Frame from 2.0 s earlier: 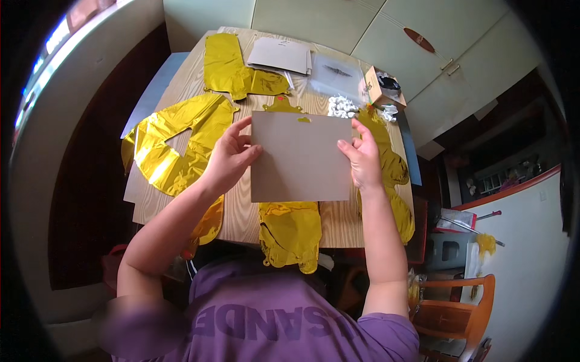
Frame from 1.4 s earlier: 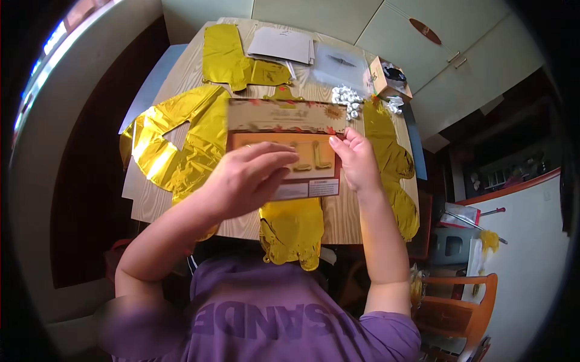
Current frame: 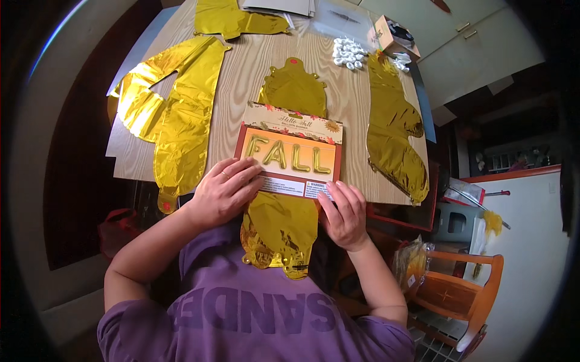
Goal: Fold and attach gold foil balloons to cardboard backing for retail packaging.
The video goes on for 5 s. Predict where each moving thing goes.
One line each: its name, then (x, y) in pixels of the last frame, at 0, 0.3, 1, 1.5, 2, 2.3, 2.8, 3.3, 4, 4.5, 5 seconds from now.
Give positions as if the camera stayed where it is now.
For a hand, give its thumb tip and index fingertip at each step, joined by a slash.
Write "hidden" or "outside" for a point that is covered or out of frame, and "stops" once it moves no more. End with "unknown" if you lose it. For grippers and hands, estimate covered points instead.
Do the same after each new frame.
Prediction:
cardboard backing card with FALL print: (290, 152) (288, 151) (292, 150) (293, 159) (312, 138) (306, 148) (286, 171) (285, 171) (285, 168) stops
gold foil letter balloon: (285, 205) (289, 204) (291, 145) (284, 147) (308, 122) (302, 128) (291, 147) stops
left hand: (252, 190)/(261, 179) (249, 191)/(256, 181) (250, 191)/(271, 167) (252, 204)/(265, 185) (286, 202)/(304, 172) (276, 198)/(290, 182) (237, 214)/(259, 200) (263, 223)/(281, 194) (261, 217)/(277, 193) (239, 207)/(258, 189) (242, 216)/(260, 194)
right hand: (324, 206)/(322, 194) (322, 201)/(322, 191) (321, 189)/(324, 183) (296, 194)/(295, 172) (334, 163)/(323, 152) (327, 180)/(319, 170) (335, 198)/(327, 206) (333, 201)/(326, 214) (333, 206)/(342, 207) (311, 218)/(312, 194) (310, 216)/(312, 193)

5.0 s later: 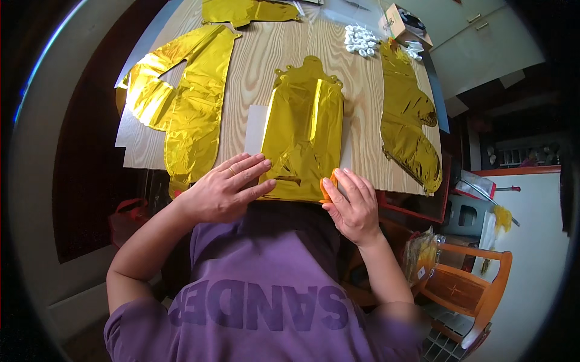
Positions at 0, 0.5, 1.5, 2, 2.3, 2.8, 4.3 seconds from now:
left hand: (254, 203)/(272, 180) (269, 205)/(282, 173) (265, 202)/(279, 170) (252, 196)/(263, 169) (269, 226)/(270, 226) (274, 192)/(287, 195) (283, 189)/(300, 165)
right hand: (323, 203)/(325, 180) (320, 205)/(321, 179) (329, 194)/(323, 175) (326, 205)/(337, 182) (354, 191)/(347, 202) (340, 196)/(338, 206) (346, 184)/(346, 204)

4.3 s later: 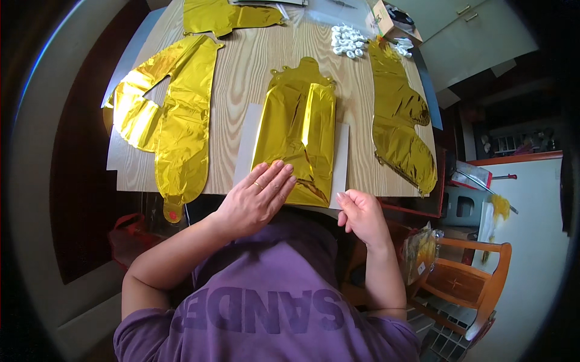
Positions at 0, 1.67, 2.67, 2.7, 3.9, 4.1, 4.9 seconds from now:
cardboard backing card with FALL print: (292, 158) (297, 144) (297, 144) (297, 144) (337, 127) (338, 129) (299, 157)
gold foil letter balloon: (296, 136) (297, 120) (299, 125) (298, 124) (290, 136) (293, 120) (292, 124)
left hand: (276, 203)/(291, 177) (255, 200)/(264, 175) (319, 125)/(337, 95) (320, 109)/(335, 80) (273, 200)/(287, 178) (262, 173)/(270, 145) (286, 197)/(279, 146)
right hand: (339, 192)/(340, 213) (292, 205)/(286, 174) (281, 203)/(270, 173) (280, 203)/(270, 173) (366, 95)/(366, 90) (378, 104)/(376, 99) (290, 191)/(307, 152)

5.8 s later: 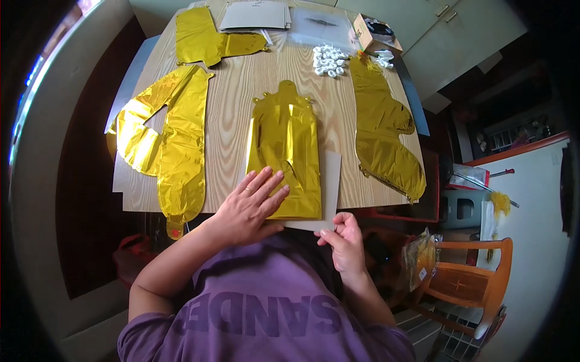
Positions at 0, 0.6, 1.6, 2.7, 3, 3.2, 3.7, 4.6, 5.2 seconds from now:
cardboard backing card with FALL print: (295, 190) (284, 207) (281, 260) (287, 208) (285, 189) (285, 188) (286, 203) (291, 200) (283, 186)
gold foil letter balloon: (285, 156) (285, 175) (278, 227) (283, 199) (279, 181) (281, 179) (282, 195) (286, 196) (274, 181)
left hand: (279, 228)/(286, 185) (262, 236)/(260, 206) (245, 240)/(241, 200) (243, 165)/(235, 181) (274, 164)/(266, 125) (288, 188)/(288, 146) (283, 201)/(291, 143) (291, 153)/(275, 156) (277, 147)/(270, 139)
right hand: (323, 229)/(332, 218) (311, 224)/(310, 212) (316, 230)/(336, 191) (309, 162)/(312, 165) (304, 148)/(313, 143) (324, 161)/(350, 141) (321, 215)/(328, 214) (333, 212)/(334, 212) (326, 210)/(322, 213)

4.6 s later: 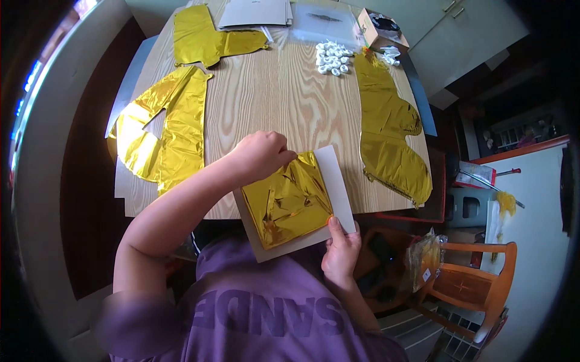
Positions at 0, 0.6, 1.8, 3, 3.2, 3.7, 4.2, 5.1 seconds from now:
cardboard backing card with FALL print: (295, 204) (284, 189) (263, 184) (263, 189) (266, 189) (368, 184) (266, 157) (265, 168)
gold foil letter balloon: (288, 201) (276, 185) (254, 177) (261, 178) (261, 178) (260, 179) (265, 178) (279, 171)
left hand: (293, 157)/(277, 159) (280, 150)/(272, 142) (253, 198)/(238, 147) (269, 185)/(260, 146) (268, 184)/(259, 145) (268, 188)/(258, 147) (268, 187)/(259, 146) (232, 142)/(249, 127)
right hand: (336, 217)/(337, 217) (329, 215)/(325, 218) (261, 176)/(280, 135) (308, 221)/(301, 228) (313, 218)/(307, 227) (405, 225)/(396, 229) (312, 183)/(318, 196) (293, 143)/(294, 122)

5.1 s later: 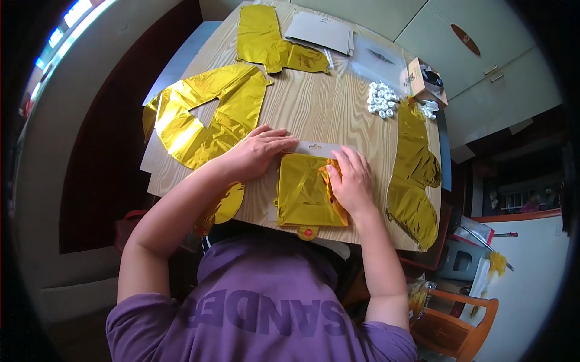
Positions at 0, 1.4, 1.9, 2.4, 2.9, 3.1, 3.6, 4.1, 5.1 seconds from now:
left hand: (275, 153)/(295, 142) (295, 149)/(290, 141) (286, 154)/(285, 144) (274, 147)/(286, 146) (282, 153)/(285, 152) (283, 151)/(283, 153) (278, 156)/(286, 163) (282, 158)/(280, 167) (276, 161)/(269, 175)
right hand: (330, 169)/(336, 150) (307, 222)/(304, 205) (307, 216)/(306, 200) (321, 212)/(315, 196) (315, 214)/(310, 199) (307, 217)/(302, 201) (311, 215)/(303, 201) (310, 216)/(303, 201) (301, 186)/(313, 152)

